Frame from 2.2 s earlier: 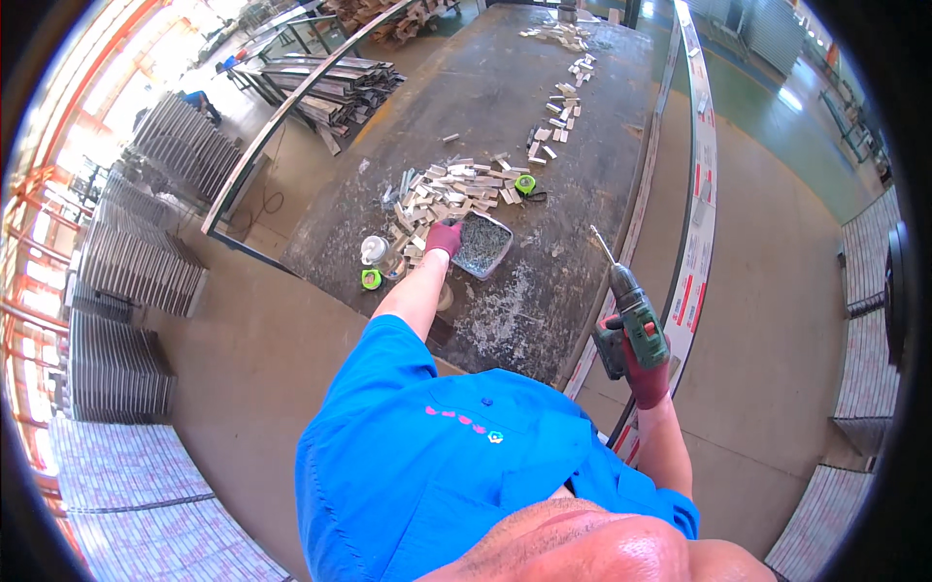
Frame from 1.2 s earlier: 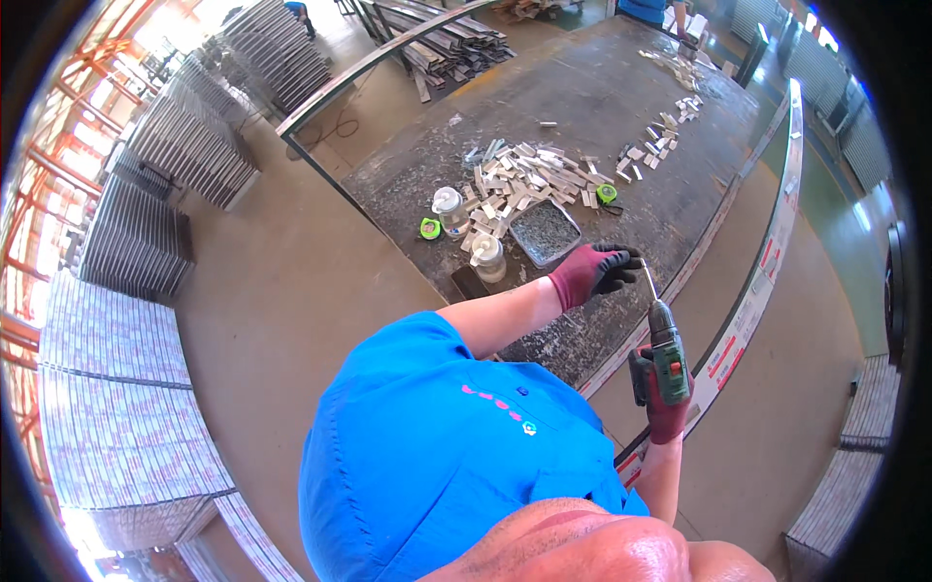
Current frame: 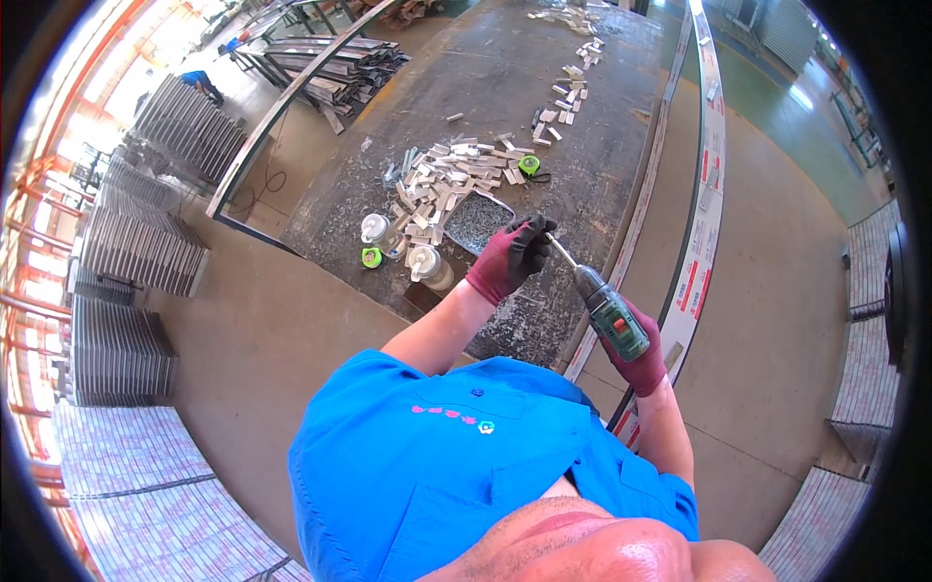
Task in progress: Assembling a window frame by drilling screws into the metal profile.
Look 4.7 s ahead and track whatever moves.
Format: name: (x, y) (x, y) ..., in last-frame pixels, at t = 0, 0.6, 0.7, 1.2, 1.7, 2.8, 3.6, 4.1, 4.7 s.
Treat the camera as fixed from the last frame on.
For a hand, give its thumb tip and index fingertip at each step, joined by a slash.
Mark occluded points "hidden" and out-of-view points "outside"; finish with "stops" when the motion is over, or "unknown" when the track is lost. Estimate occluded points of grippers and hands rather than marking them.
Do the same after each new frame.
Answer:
metal window frame with white and red film: (708, 218) (708, 218) (708, 218) (708, 218) (708, 218) (708, 218) (723, 231) stops
small metal screw: (548, 234) (550, 235) (550, 237) (552, 241) (555, 227) stops
left hand: (536, 219)/(550, 228) (541, 222)/(551, 236) (539, 224)/(549, 236) (541, 237)/(552, 243) (519, 277)/(534, 272) (531, 311)/(551, 304) (604, 414)/(617, 418) (606, 417)/(622, 421) (609, 417)/(624, 422)

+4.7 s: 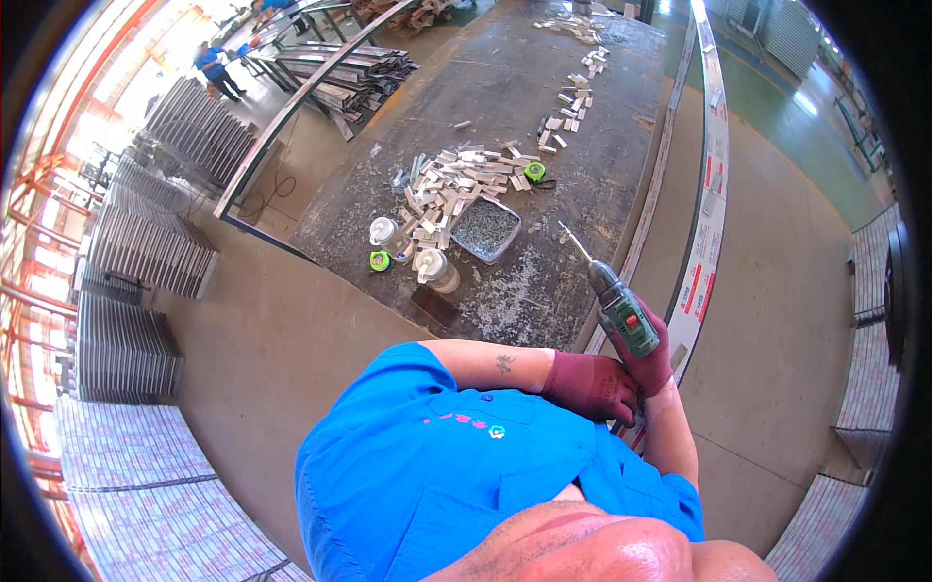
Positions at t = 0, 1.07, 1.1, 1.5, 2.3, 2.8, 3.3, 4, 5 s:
green cordless drill: (625, 313) outside outside outside outside (547, 519) (548, 506) stops
metal window frame with white and red film: (712, 218) (695, 235) (695, 236) (704, 259) (690, 309) (691, 320) (689, 324) (686, 323) (686, 334)
small metal screw: (562, 226) (702, 522) (704, 530) outside (644, 540) (601, 458) (601, 449) stops
left hand: (611, 419)/(625, 424) (608, 428)/(642, 439) (606, 429)/(645, 442) (604, 438)/(652, 448) (600, 425)/(653, 441) (599, 428)/(648, 449) (599, 426)/(647, 449) (600, 425)/(647, 449) (600, 436)/(643, 458)
right hand: (612, 330)/(619, 296) outside/(722, 571) outside outside (548, 567)/(591, 565) (530, 515)/(549, 508) (534, 503)/(549, 496) (529, 506)/(545, 495) (528, 503)/(541, 495)

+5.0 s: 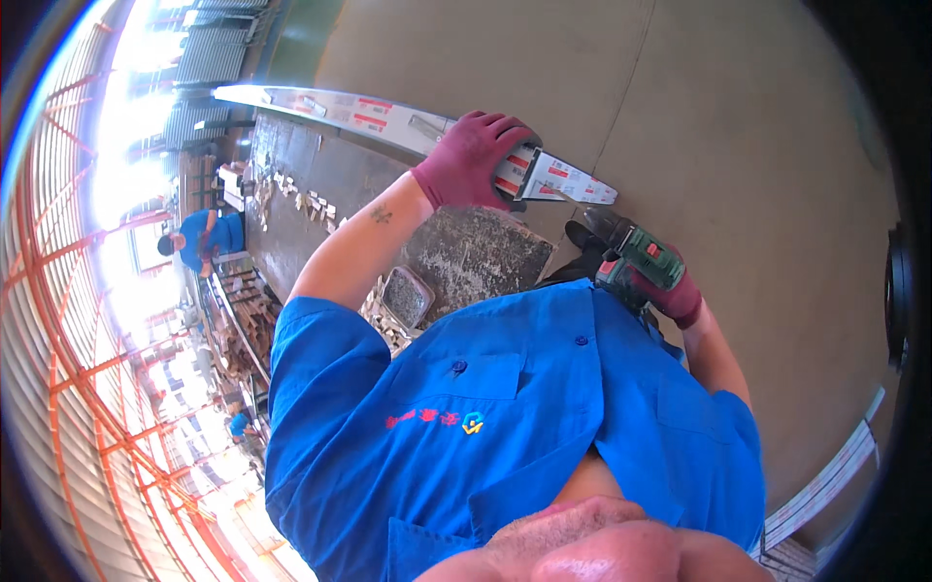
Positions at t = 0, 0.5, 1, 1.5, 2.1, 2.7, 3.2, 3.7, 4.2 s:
green cordless drill: (641, 252) (646, 250) (644, 258) (642, 261) (644, 262) (642, 267) (639, 274) (635, 275) (638, 265)
metal window frame with white and red film: (393, 124) (391, 120) (390, 122) (396, 120) (403, 118) (406, 116) stops
small metal screw: (546, 186) (547, 189) (542, 197) (539, 199) (534, 203) stops

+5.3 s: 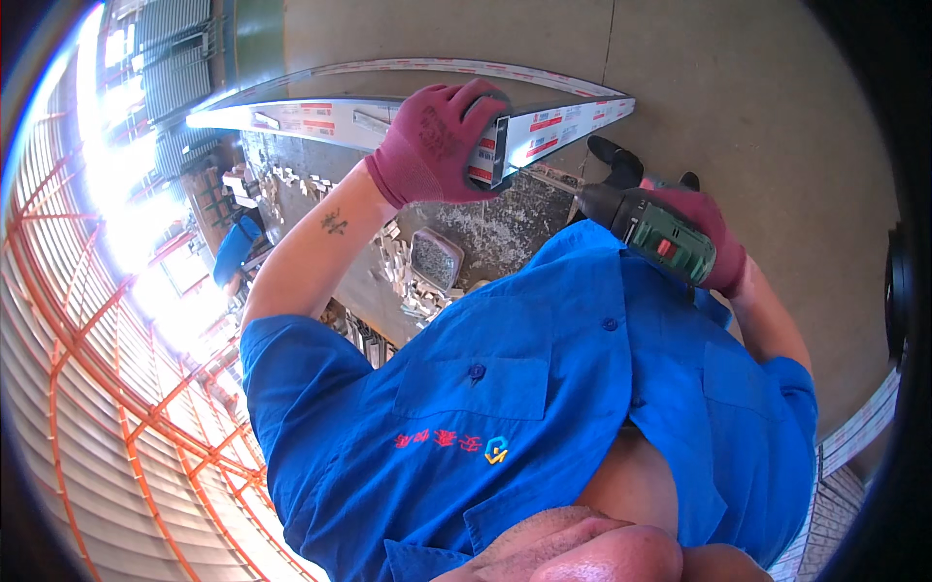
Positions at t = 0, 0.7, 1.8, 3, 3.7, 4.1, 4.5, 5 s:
green cordless drill: (658, 236) (663, 217) (657, 221) (672, 185) (683, 190) (692, 208) (682, 212) (676, 207)
small metal screw: (518, 169) (520, 169) (512, 168) (518, 96) (513, 107) (534, 116) (533, 127) (531, 125)
left hand: (493, 178)/(507, 108) (491, 177)/(505, 108) (493, 182)/(507, 114) (497, 111)/(510, 79) (497, 113)/(488, 36) (488, 105)/(517, 64) (480, 101)/(507, 65) (495, 152)/(511, 86)
right hand: (651, 253)/(637, 206) (653, 245)/(636, 198) (655, 222)/(629, 177) (657, 210)/(652, 146) (662, 222)/(646, 169) (676, 234)/(665, 188) (668, 238)/(655, 204) (662, 238)/(649, 197)

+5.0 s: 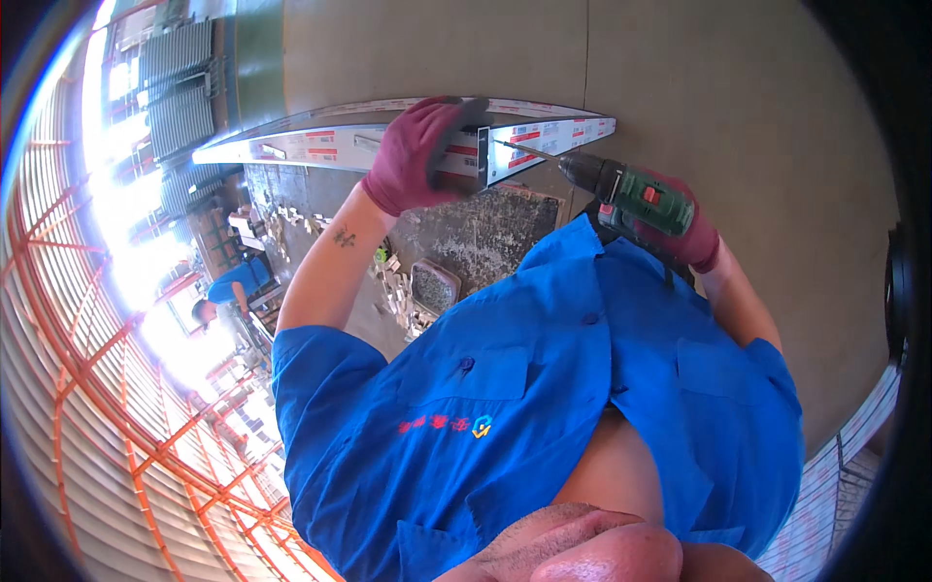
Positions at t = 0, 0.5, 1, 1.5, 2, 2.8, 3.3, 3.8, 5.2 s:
green cordless drill: (641, 196) (639, 197) (633, 189) (666, 131) (654, 161) (632, 165) (648, 136) (642, 140) (638, 153)
metal window frame with white and red film: (345, 147) (347, 146) (340, 148) (332, 123) stops
small metal screw: (501, 141) (499, 143) (494, 134) (534, 84) (519, 113) (492, 116) (494, 118) (498, 121) (498, 109)
left hand: (471, 167)/(477, 107) (484, 191)/(484, 112) (467, 190)/(471, 101) (474, 89)/(479, 60) (480, 95)/(475, 83) (468, 99)/(465, 84) (467, 97)/(462, 90) (466, 102)/(464, 88) (473, 90)/(466, 74)
right hand: (633, 227)/(614, 191) (630, 226)/(614, 183) (626, 220)/(610, 187) (653, 158)/(639, 129) (641, 192)/(626, 158) (637, 204)/(615, 145) (645, 180)/(630, 146) (639, 173)/(628, 150) (625, 177)/(616, 155)

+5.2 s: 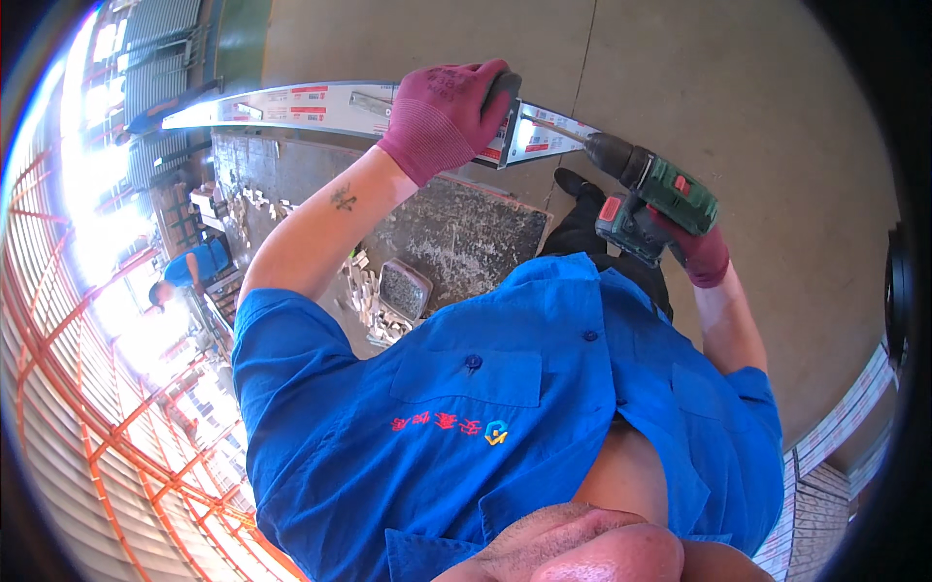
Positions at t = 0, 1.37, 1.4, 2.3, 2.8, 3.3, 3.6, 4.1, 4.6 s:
green cordless drill: (664, 189) (652, 55) (670, 69) (509, 226) (491, 283) (566, 241) (753, 159) outside outside
metal window frame with white and red film: (335, 108) (346, 139) (348, 140) (387, 118) (383, 119) (372, 111) (329, 111) (303, 102) (316, 66)
left hand: (505, 92)/(500, 72) (426, 93)/(410, 70) (427, 84)/(417, 62) (479, 79)/(474, 87) (478, 78)/(473, 82) (482, 82)/(474, 78) (485, 81)/(475, 80) (444, 130)/(435, 111) (382, 208)/(384, 200)
right hand: (648, 212)/(641, 187) (656, 111)/(639, 49) (673, 122)/(663, 62) (527, 259)/(523, 248) (511, 299)/(509, 289) (586, 260)/(574, 237) (754, 194)/(736, 152) (478, 0)/outside (439, 20)/(453, 13)

